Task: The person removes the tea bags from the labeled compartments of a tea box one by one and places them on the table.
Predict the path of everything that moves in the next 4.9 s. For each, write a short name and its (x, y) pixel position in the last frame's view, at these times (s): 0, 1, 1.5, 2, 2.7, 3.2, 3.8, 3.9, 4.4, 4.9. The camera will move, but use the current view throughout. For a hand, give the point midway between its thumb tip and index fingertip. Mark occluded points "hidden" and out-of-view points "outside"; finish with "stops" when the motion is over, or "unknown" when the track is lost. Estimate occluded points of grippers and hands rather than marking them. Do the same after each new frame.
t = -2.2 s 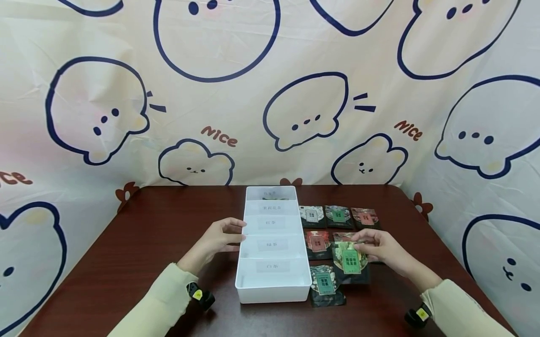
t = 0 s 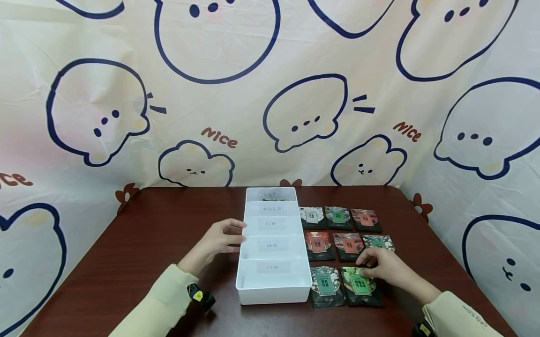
green tea bag packet: (273, 198) (273, 198) (273, 198) (273, 198) (273, 198) (273, 198) (275, 196) (279, 195) (297, 177) (332, 195)
right hand: (352, 269) (315, 197) (281, 184) (273, 194) (272, 200) (273, 201) (274, 193) (276, 188) (298, 164) (333, 182)

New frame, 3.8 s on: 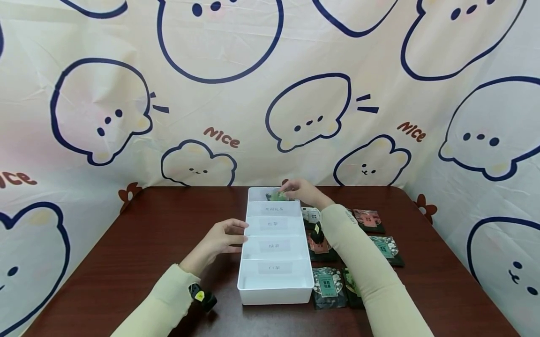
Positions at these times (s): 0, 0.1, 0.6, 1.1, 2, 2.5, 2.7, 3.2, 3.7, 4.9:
green tea bag packet: (278, 197) (281, 195) (300, 178) (335, 196) (391, 263) (404, 280) (403, 283) (402, 288) stops
right hand: (276, 193) (278, 188) (301, 165) (336, 182) (385, 245) (394, 261) (393, 264) (391, 270) stops

